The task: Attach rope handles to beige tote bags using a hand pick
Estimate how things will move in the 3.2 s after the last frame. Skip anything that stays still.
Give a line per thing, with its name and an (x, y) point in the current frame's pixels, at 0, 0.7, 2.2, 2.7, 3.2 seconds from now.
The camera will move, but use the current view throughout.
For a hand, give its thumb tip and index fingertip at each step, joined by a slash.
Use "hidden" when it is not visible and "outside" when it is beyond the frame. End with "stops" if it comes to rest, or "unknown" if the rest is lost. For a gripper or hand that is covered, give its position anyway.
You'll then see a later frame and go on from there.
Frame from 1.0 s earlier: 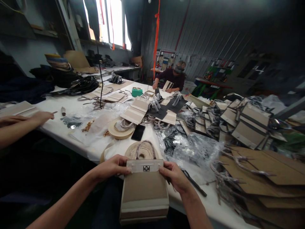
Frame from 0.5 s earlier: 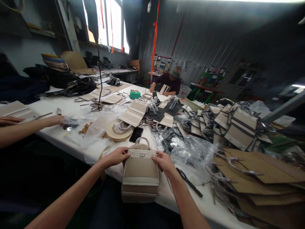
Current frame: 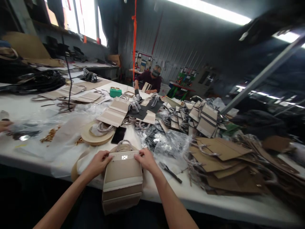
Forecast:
beige tote bag panels with rope handles: (123, 178) (124, 177) (124, 171) stops
left hand: (113, 155)/(112, 156) (114, 152)/(113, 149) (119, 152)/(115, 152) unknown
right hand: (136, 155)/(137, 155) (138, 155)/(138, 150) (180, 150)/(180, 148) (183, 147)/(181, 147) (184, 144)/(181, 144)

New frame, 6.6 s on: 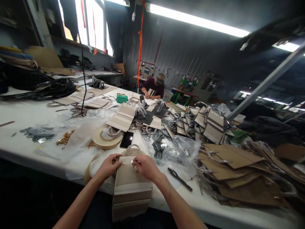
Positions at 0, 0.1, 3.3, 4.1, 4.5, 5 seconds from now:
beige tote bag panels with rope handles: (132, 183) (131, 183) (127, 183) (129, 184) (128, 187) (127, 187)
right hand: (133, 164)/(133, 166) (132, 165)/(133, 167) (123, 167)/(122, 162) (122, 161)/(120, 159) stops

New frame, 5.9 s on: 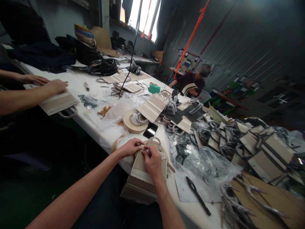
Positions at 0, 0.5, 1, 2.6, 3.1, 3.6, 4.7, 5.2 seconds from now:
beige tote bag panels with rope handles: (142, 173) (145, 171) (147, 173) hidden hidden (153, 169) (149, 174) (148, 173)
right hand: (145, 152)/(144, 148) (150, 149)/(147, 146) (159, 165)/(152, 167) unknown

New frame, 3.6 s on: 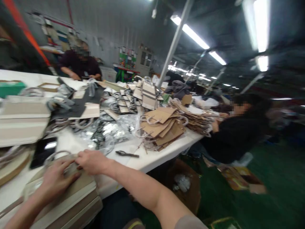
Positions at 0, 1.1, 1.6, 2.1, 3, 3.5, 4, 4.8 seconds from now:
beige tote bag panels with rope handles: (64, 197) (65, 206) (65, 206) (62, 208) (64, 208) (62, 210) (63, 209) (66, 205)
left hand: (87, 169)/(86, 159) (79, 178)/(78, 163) (77, 179)/(77, 164) (78, 178)/(77, 165) (77, 179)/(77, 165) (77, 180)/(76, 165) stops
right hand: (78, 167)/(81, 166) (75, 164)/(70, 167) (74, 168)/(71, 168) (75, 173)/(69, 171) (75, 172)/(68, 170) (76, 172)/(70, 171) (77, 171)/(69, 171) (116, 157)/(121, 153)

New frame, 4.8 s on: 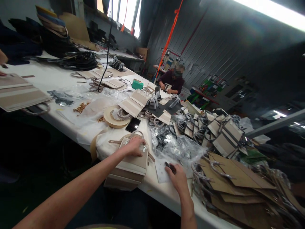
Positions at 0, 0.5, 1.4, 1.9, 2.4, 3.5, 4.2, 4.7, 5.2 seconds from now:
black hand pick: (173, 169) (187, 176) (150, 144) (148, 143) (149, 143) (148, 144) (148, 137) (148, 144) (148, 141)
right hand: (167, 166)/(170, 166) (191, 164)/(189, 169) (152, 132)/(149, 142) (150, 132)/(148, 143) (150, 133)/(148, 144) (149, 131)/(148, 142) (151, 120)/(152, 131) (152, 131)/(150, 142) (149, 130)/(148, 141)

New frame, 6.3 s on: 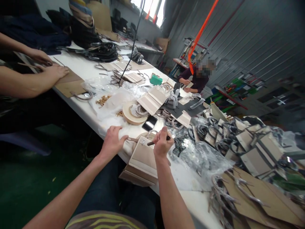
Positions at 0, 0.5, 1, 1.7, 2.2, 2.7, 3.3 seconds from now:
beige tote bag panels with rope handles: (143, 162) (141, 161) (142, 145) (141, 164) stops
black hand pick: (159, 141) (151, 137) (153, 140) (151, 138) (150, 137) (154, 136) (153, 136)
left hand: (127, 135)/(125, 130) (141, 138)/(140, 141) (142, 144)/(142, 140) (141, 140)/(143, 138) (140, 140)/(142, 137) (141, 139)/(142, 136) (140, 142)/(144, 136)
right hand: (166, 127)/(161, 139) (158, 126)/(151, 137) (155, 127)/(152, 138) (155, 124)/(150, 136) (158, 120)/(155, 133) (161, 118)/(158, 131) (159, 117)/(157, 130)

